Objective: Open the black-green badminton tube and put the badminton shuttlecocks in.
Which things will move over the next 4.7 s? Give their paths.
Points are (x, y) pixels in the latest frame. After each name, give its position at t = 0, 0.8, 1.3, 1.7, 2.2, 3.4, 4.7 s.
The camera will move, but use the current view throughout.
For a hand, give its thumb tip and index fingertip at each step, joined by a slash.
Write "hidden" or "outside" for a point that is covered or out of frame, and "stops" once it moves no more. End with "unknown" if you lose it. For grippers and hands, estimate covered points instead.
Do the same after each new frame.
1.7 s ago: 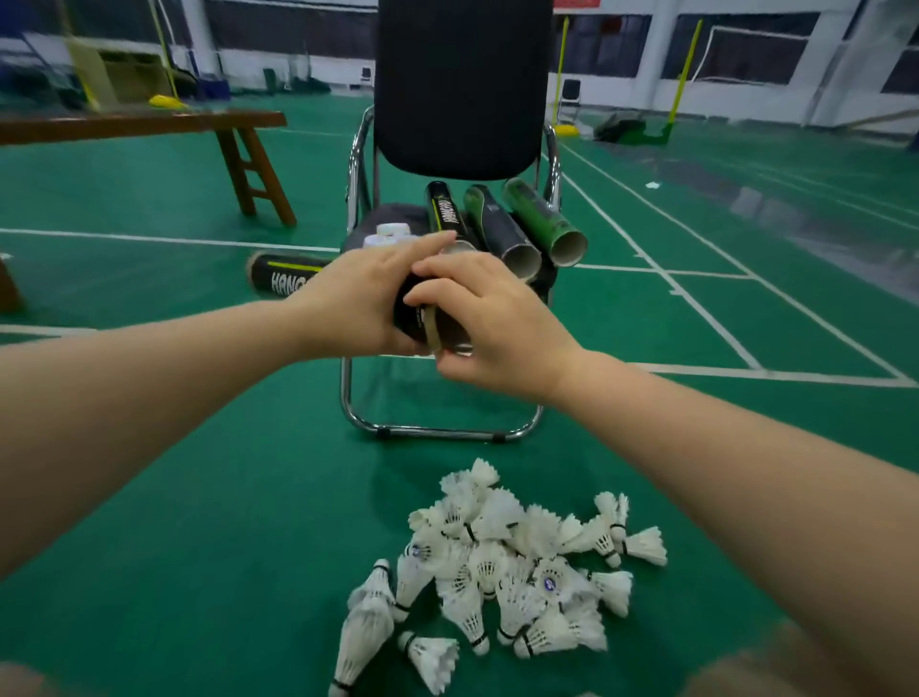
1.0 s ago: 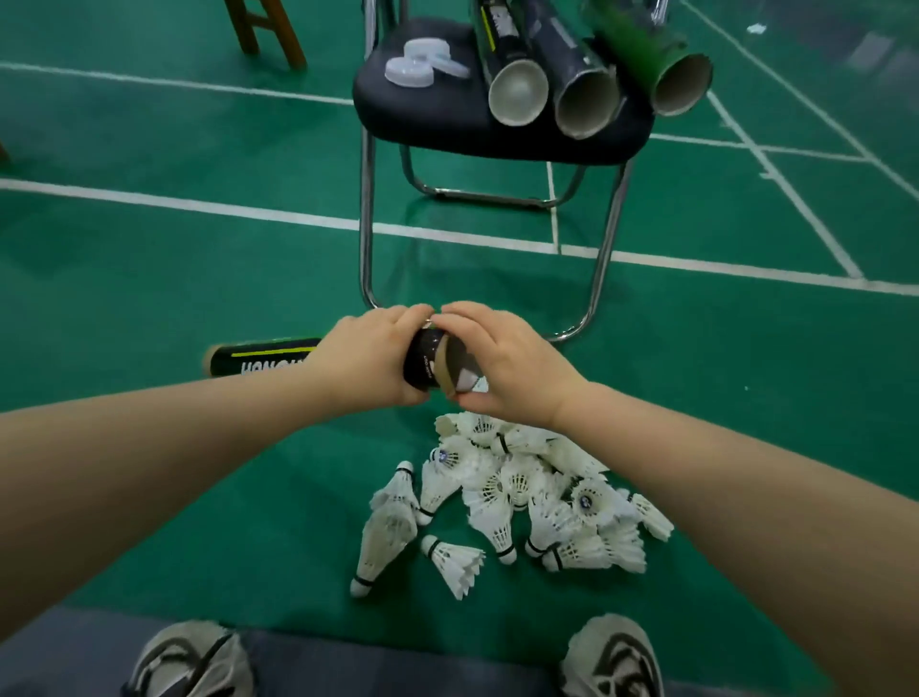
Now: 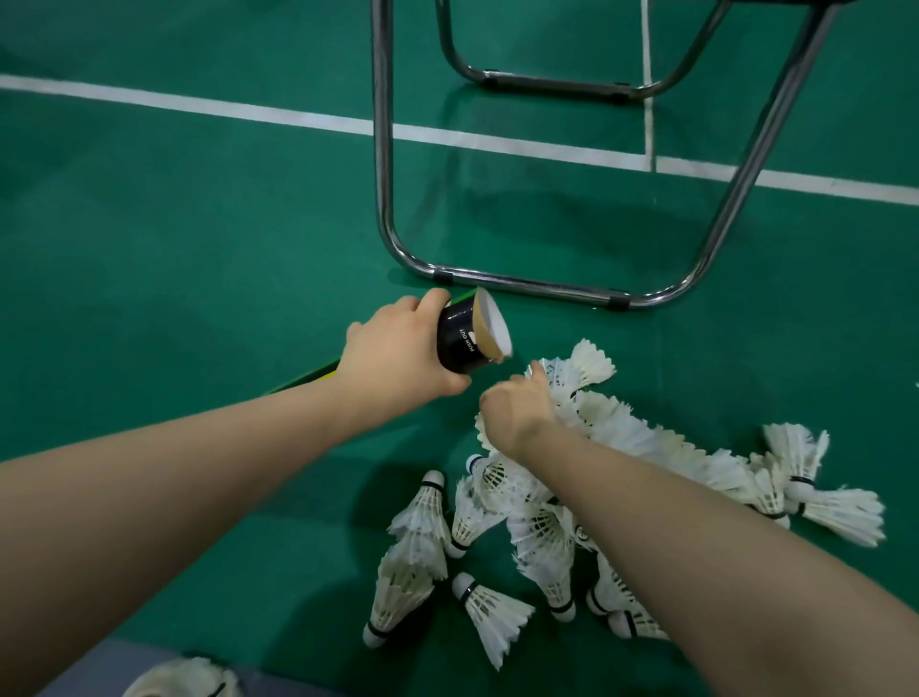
black-green badminton tube: (385, 359) (413, 362) (352, 398) (339, 396) (339, 382) (414, 394) (379, 398)
white feather shuttlecock: hidden hidden hidden hidden (478, 394) (611, 342) hidden
white feather shuttlecock: hidden hidden hidden hidden hidden (597, 471) (539, 426)
left hand: (467, 371)/(446, 306) (501, 380)/(488, 285) (498, 391)/(481, 306) (474, 390)/(458, 312) (450, 378)/(426, 308) (513, 397)/(490, 335) (484, 392)/(456, 329)
right hand: (501, 405)/(495, 414) (512, 296)/(539, 309) (505, 335)/(497, 335) (565, 431)/(557, 413) (521, 344)/(516, 339) (622, 332)/(616, 348) (542, 436)/(554, 389)

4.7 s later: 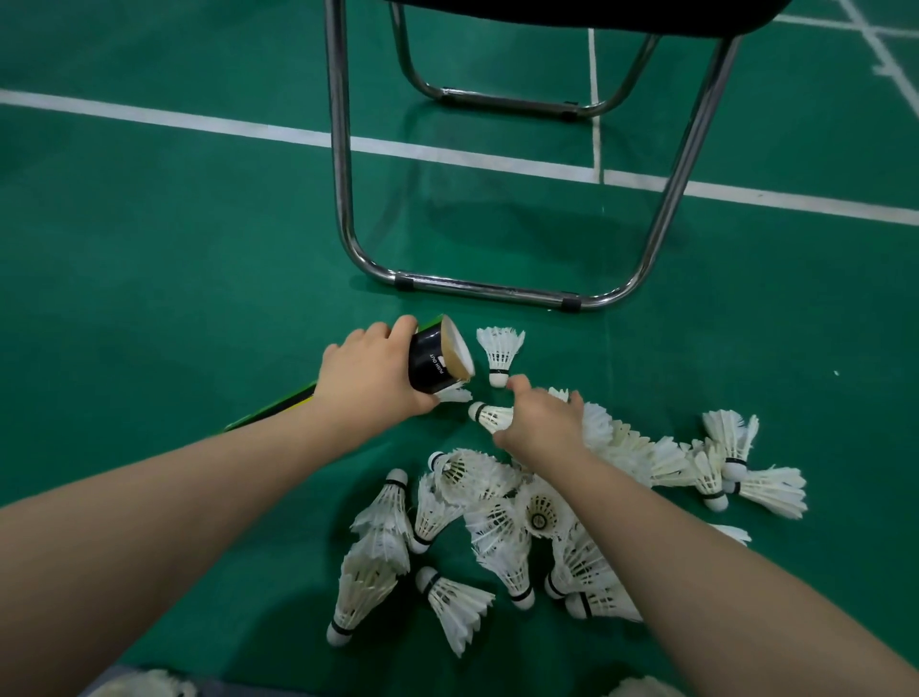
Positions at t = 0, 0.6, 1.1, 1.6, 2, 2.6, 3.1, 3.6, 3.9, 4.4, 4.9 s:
black-green badminton tube: (339, 394) (337, 404) (361, 403) (310, 426) (330, 421) (342, 418) (326, 416) (302, 413) (311, 413) (370, 412) (298, 441)
white feather shuttlecock: (495, 418) (505, 361) (496, 364) hidden hidden hidden hidden hidden hidden hidden hidden
white feather shuttlecock: hidden hidden (598, 441) (598, 441) (576, 419) (568, 400) (511, 354) hidden hidden hidden hidden
white feather shuttlecock: hidden hidden hidden hidden hidden hidden hidden (551, 422) (551, 402) (536, 336) hidden
left hand: (439, 385)/(413, 327) (441, 398)/(411, 333) (465, 400)/(431, 323) (455, 428)/(449, 349) (467, 408)/(450, 337) (475, 408)/(461, 341) (461, 401)/(443, 335) (437, 396)/(416, 331) (444, 399)/(425, 332) (490, 399)/(462, 329) (477, 419)/(456, 329)
right hand: (499, 428)/(510, 384) (514, 344)/(505, 318) (481, 353)/(472, 333) (422, 427)/(434, 429) (590, 428)/(585, 387) (552, 402)/(557, 378) (492, 348)/(505, 328) (539, 386)/(583, 357) (562, 382)/(581, 358) (553, 317)/(564, 303) (428, 417)/(423, 421)

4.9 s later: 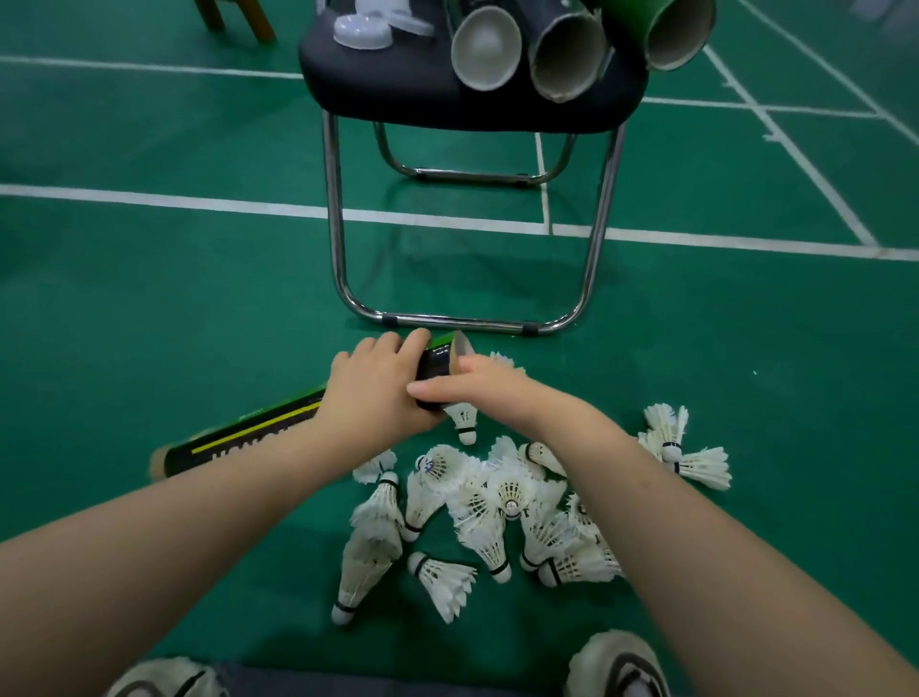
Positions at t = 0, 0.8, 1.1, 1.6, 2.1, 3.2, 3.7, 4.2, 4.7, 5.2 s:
black-green badminton tube: (313, 417) (204, 482) (197, 488) (190, 495) (205, 485) (200, 481) (226, 486) (215, 499) (222, 496) (230, 490)
white feather shuttlecock: (359, 579) (359, 579) (359, 579) (359, 561) (390, 414) hidden hidden hidden hidden hidden
white feather shuttlecock: hidden hidden hidden hidden hidden (425, 467) (434, 462) (440, 459) (440, 426) (440, 426)
white feather shuttlecock: hidden hidden hidden hidden (406, 507) (406, 507) (406, 507) (406, 507) (402, 482) (396, 468)
left hand: (444, 396)/(425, 333) (340, 444)/(319, 383) (329, 449)/(306, 392) (320, 454)/(298, 398) (333, 445)/(308, 392) (339, 456)/(325, 396) (367, 459)/(352, 402) (356, 469)/(341, 417) (358, 469)/(344, 416) (367, 462)/(350, 410)
right hand: (405, 381)/(402, 386) (375, 509)/(365, 525) (356, 520)/(345, 540) (355, 541)/(361, 557) (418, 384)/(405, 416) (342, 410)/(324, 431) (438, 392)/(392, 411) (427, 498)/(426, 469) (428, 461)/(428, 474) (490, 436)/(480, 420)

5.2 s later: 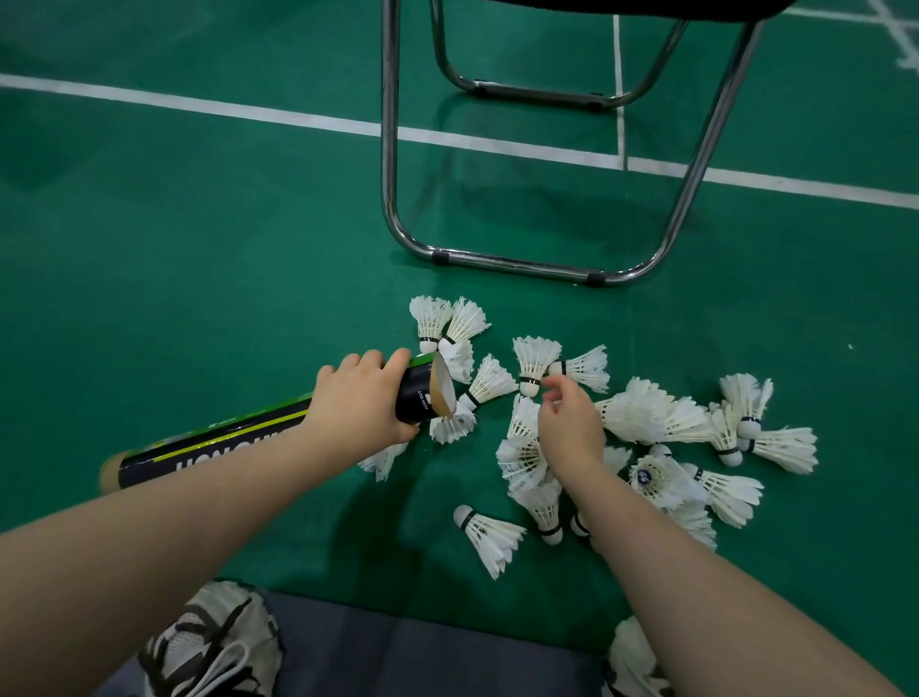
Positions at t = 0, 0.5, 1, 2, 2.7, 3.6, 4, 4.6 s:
black-green badminton tube: (279, 431) (332, 439) (388, 435) (417, 427) (418, 414) stops
white feather shuttlecock: (622, 414) (622, 414) (622, 414) (622, 414) (606, 416) (580, 365) (559, 377) (551, 367)
left hand: (422, 414)/(405, 355) (473, 438)/(462, 376) (524, 448)/(520, 384) (548, 442)/(541, 376) (542, 418)/(534, 363) (536, 441)/(537, 369) (534, 466)/(546, 396) (527, 464)/(544, 387)
right hand: (553, 396)/(542, 377) (562, 451)/(547, 416) (574, 451)/(596, 407) (663, 420)/(682, 400) (628, 403)/(636, 389) (612, 392)/(615, 354) (600, 384)/(607, 339) (664, 374)/(657, 370)

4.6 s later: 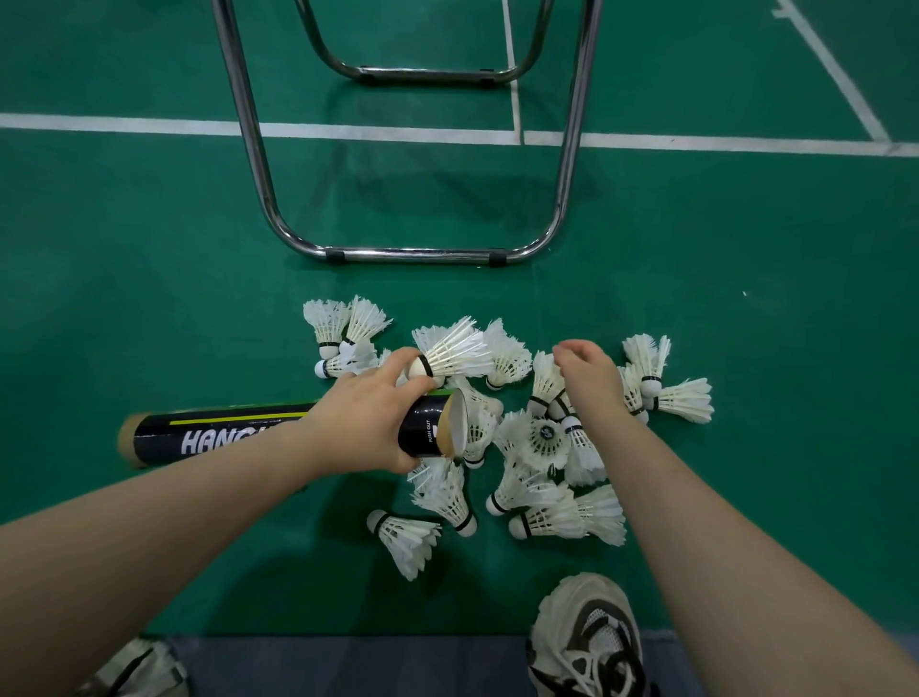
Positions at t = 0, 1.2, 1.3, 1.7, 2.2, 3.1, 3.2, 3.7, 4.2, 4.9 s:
black-green badminton tube: (294, 433) (345, 433) (345, 433) (364, 416) (435, 370) (467, 424) (469, 422) (466, 410) (458, 419) (437, 423)
white feather shuttlecock: (547, 382) (579, 317) (539, 326) (484, 343) hidden hidden hidden hidden hidden hidden
white feather shuttlecock: (648, 361) (648, 361) (648, 361) (648, 361) (648, 361) (648, 361) (656, 353) (644, 339) hidden hidden
white feather shuttlecock: hidden hidden hidden hidden (613, 378) (613, 378) (613, 378) (613, 378) (613, 378) (571, 375)
left hand: (421, 461)/(435, 378) (457, 431)/(446, 362) (458, 427)/(446, 357) (466, 411)/(452, 339) (549, 370)/(531, 305) (565, 415)/(544, 347) (568, 417)/(547, 350) (572, 404)/(543, 345) (575, 405)/(553, 346) (550, 405)/(523, 350)
right hand: (558, 346)/(555, 343) (611, 294)/(598, 316) (576, 298)/(562, 321) (471, 355)/(473, 383) (599, 270)/(584, 280) (649, 390)/(620, 355) (640, 382)/(620, 365) (686, 330)/(677, 333) (586, 364)/(560, 383) (583, 361)/(579, 359)

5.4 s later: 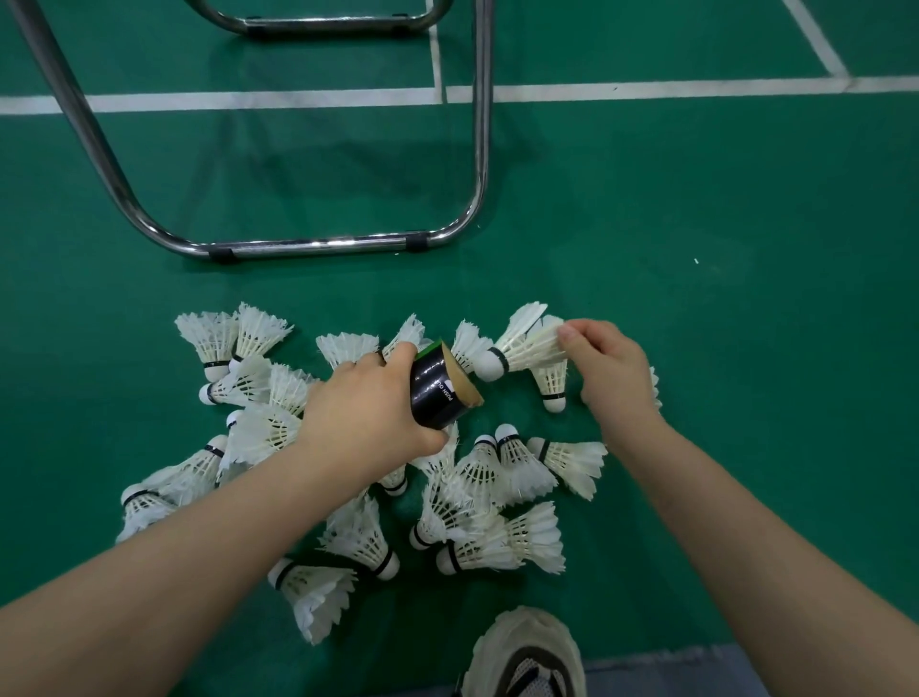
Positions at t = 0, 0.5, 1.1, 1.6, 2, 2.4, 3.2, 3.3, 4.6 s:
black-green badminton tube: (309, 467) (294, 494) (301, 494) (310, 483) (311, 483) (293, 487) (338, 484) (339, 482) (333, 500)
white feather shuttlecock: (550, 377) (550, 377) (550, 377) (575, 334) hidden hidden hidden hidden hidden
left hand: (451, 426)/(415, 361) (473, 445)/(443, 377) (479, 445)/(452, 376) (483, 434)/(452, 364) (486, 432)/(455, 356) (495, 449)/(467, 380) (529, 458)/(516, 385) (529, 458)/(516, 385) (514, 466)/(498, 383)
right hand: (562, 323)/(551, 332) (474, 432)/(447, 428) (556, 354)/(551, 331) (594, 324)/(592, 336) (502, 362)/(477, 402) (476, 469)/(452, 451) (640, 396)/(669, 371) (634, 396)/(654, 379) (561, 377)/(544, 406)

